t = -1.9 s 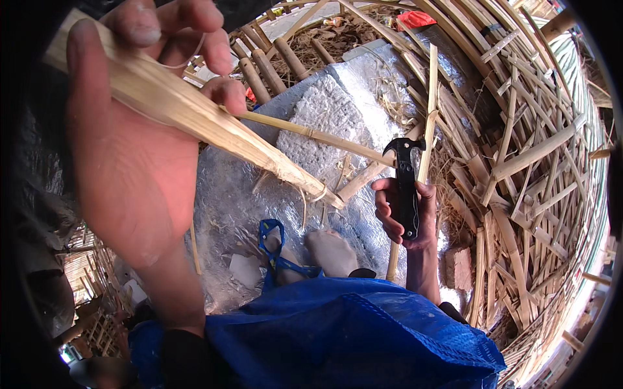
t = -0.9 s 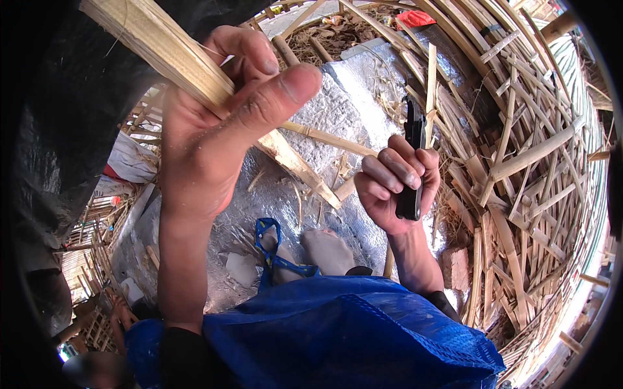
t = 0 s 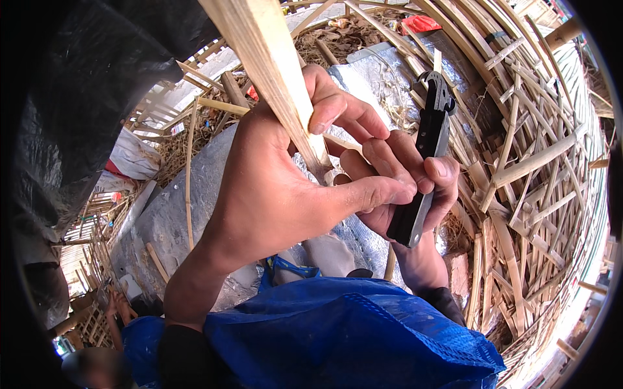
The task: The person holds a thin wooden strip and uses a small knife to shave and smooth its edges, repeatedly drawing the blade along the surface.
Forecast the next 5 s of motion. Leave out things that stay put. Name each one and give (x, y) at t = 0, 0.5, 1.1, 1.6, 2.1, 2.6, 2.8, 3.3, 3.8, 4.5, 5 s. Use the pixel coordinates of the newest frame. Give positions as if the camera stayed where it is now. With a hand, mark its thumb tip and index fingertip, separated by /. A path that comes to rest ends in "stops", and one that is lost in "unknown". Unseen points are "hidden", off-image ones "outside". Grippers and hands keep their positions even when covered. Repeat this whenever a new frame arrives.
pale tapered bamboo strip: (287, 92) (283, 93) (276, 96) (274, 100) (256, 98) (266, 99) (276, 100) (266, 98) stops
black hammer multi-tool with folding knife: (424, 160) (426, 164) (389, 188) (381, 189) (362, 180) (379, 178) (380, 170) (356, 165) (366, 159) (357, 161) (348, 161)
left hand: (392, 192)/(373, 138) (386, 166)/(363, 129) (370, 131)/(309, 108) (365, 142)/(312, 118) (354, 146)/(321, 116) (364, 143)/(314, 129) (367, 144)/(314, 123) (348, 128)/(306, 116) (336, 115)/(295, 114) (341, 105)/(298, 115) (329, 102)/(293, 124)
right hand: (452, 160)/(426, 188) (457, 160)/(430, 188) (435, 165)/(395, 236) (407, 145)/(380, 256) (387, 190)/(348, 177) (379, 184)/(349, 181) (365, 185)/(362, 166) (342, 194)/(373, 152) (360, 185)/(378, 156) (369, 199)/(377, 159) (369, 203)/(370, 159)

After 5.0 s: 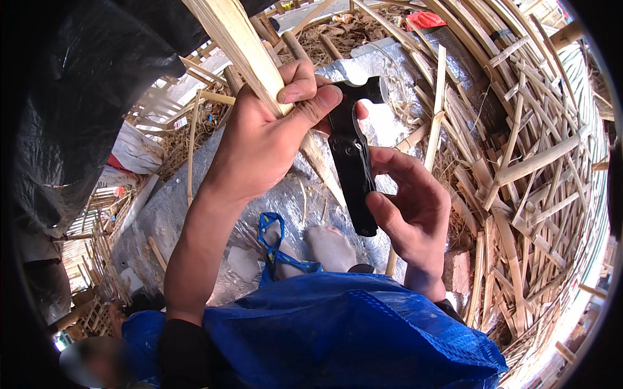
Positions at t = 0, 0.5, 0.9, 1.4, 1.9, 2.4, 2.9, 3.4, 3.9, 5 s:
pale tapered bamboo strip: (270, 89) (278, 98) (282, 100) (281, 99) (274, 98) (274, 99) (279, 102) (283, 103) (284, 104) (257, 102)
black hammer multi-tool with folding knife: (350, 156) (354, 166) (357, 166) (359, 164) (354, 159) (351, 163) (354, 170) (358, 168) (361, 164) (348, 131)
left hand: (331, 95)/(294, 118) (354, 106)/(317, 131) (354, 108)/(321, 132) (355, 105)/(330, 136) (348, 101)/(326, 128) (349, 99)/(306, 125) (354, 109)/(319, 138) (357, 112)/(306, 141) (354, 113)/(309, 141) (317, 83)/(282, 115)
right hand: (371, 198)/(373, 154) (360, 200)/(371, 154) (363, 202)/(394, 143) (368, 199)/(397, 140) (369, 190)/(385, 151) (362, 197)/(363, 175) (368, 205)/(365, 183) (368, 203)/(367, 181) (371, 195)/(371, 177) (408, 152)/(411, 147)

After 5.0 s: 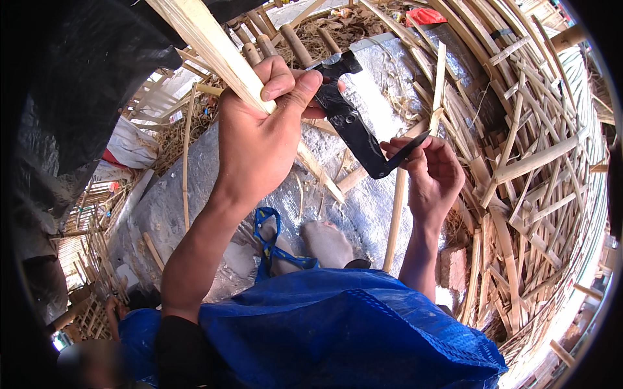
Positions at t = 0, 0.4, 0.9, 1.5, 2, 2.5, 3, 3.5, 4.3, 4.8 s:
pale tapered bamboo strip: (255, 93) (240, 92) (225, 95) (222, 88) (219, 87) (250, 86) (253, 89) (269, 90) (283, 92) (279, 93)
black hammer multi-tool with folding knife: (349, 124) (335, 115) (325, 104) (302, 106) (299, 106) (337, 110) (344, 116) (356, 127) (376, 109) (372, 110)
left hand: (318, 75)/(281, 107) (295, 71)/(264, 100) (269, 66)/(251, 90) (248, 64)/(238, 79) (244, 61)/(240, 73) (293, 63)/(269, 74) (308, 67)/(267, 84) (322, 81)/(282, 83) (326, 98)/(304, 100) (329, 91)/(302, 94)
right hand: (409, 147)/(411, 142) (411, 140)/(408, 136) (415, 130)/(407, 128) (382, 131)/(377, 129) (373, 136)/(377, 133) (416, 132)/(415, 125) (423, 134)/(423, 127) (440, 136)/(435, 131) (459, 101)/(450, 99) (446, 101)/(449, 103)

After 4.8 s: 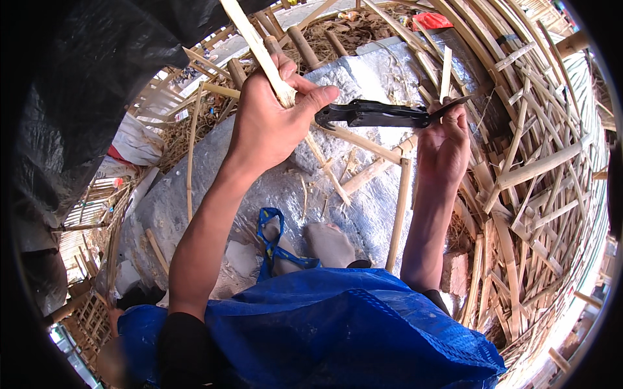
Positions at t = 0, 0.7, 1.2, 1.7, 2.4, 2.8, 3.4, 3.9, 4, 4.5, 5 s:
pale tapered bamboo strip: (286, 95) (277, 95) (279, 99) (282, 98) (175, 95) (220, 116) (279, 119) (289, 128) (290, 130) (219, 126) (199, 138)
black hammer multi-tool with folding knife: (378, 114) (384, 100) (376, 98) (412, 139) (392, 169) (338, 156) (351, 155) (363, 155) (350, 160) (360, 147) (358, 145)
left hand: (335, 94)/(308, 96) (325, 92)/(291, 83) (317, 96)/(306, 95) (333, 70)/(326, 74) unknown
right hand: (451, 107)/(454, 109) (457, 100)/(465, 92) (479, 116)/(410, 80) (421, 122)/(407, 126) (383, 188)/(369, 172) (341, 170)/(343, 160) (350, 170)/(356, 173) (358, 171)/(364, 174) (355, 175)/(361, 176) (357, 163)/(362, 171) (354, 161)/(361, 167)

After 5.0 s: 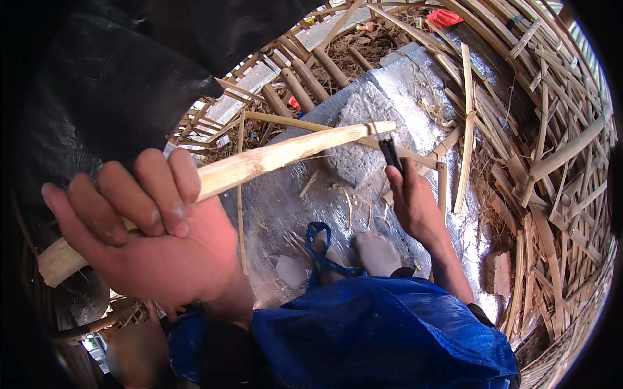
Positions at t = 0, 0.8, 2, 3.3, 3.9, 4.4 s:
pale tapered bamboo strip: (248, 163) (244, 173) (234, 167) (230, 171) (237, 176) (168, 141)
black hammer multi-tool with folding knife: (390, 155) (405, 157) (380, 163) (379, 177) (393, 178) (417, 175)
left hand: (68, 181)/(124, 247) (46, 239)/(133, 259) (49, 228)/(125, 233) (50, 235)/(132, 237) (52, 261)/(133, 247) (63, 224)/(75, 119)
right hand: (388, 170)/(396, 176) (400, 163)/(400, 184) (380, 170)/(375, 189) (395, 161)/(375, 182) (408, 167)/(391, 191) (426, 172)/(402, 184)

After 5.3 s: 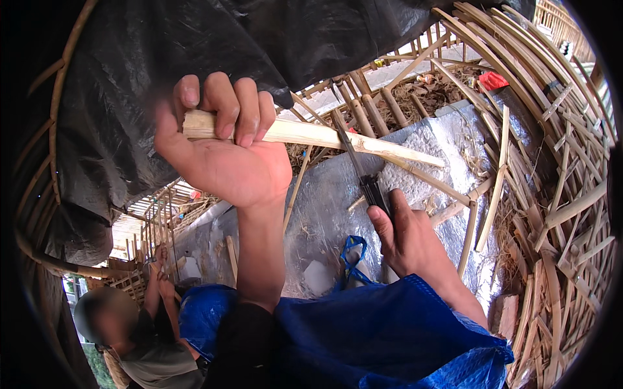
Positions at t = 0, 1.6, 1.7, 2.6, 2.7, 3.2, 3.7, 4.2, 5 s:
pale tapered bamboo strip: (316, 135) (337, 179) (336, 180) (367, 190) (401, 190) (392, 196) (385, 200) (423, 178) (406, 205)
black hammer multi-tool with folding knife: (374, 194) (382, 202) (382, 203) (480, 200) (479, 193) (438, 182) (418, 196) (475, 195) (462, 184)
left hand: (162, 107)/(202, 111) (158, 176)/(218, 216) (160, 167)/(218, 205) (107, 55)/(283, 102) (93, 18)/(286, 73) outside/(310, 88) (157, 145)/(259, 173) (188, 114)/(267, 172) (185, 150)/(264, 184)
right hand: (374, 209)/(392, 216) (375, 218)/(391, 216) (374, 218)/(388, 216) (475, 185)/(463, 210) (472, 185)/(457, 212) (439, 190)/(429, 212) (413, 207)/(419, 222) (478, 196)/(467, 224) (462, 197)/(442, 217)

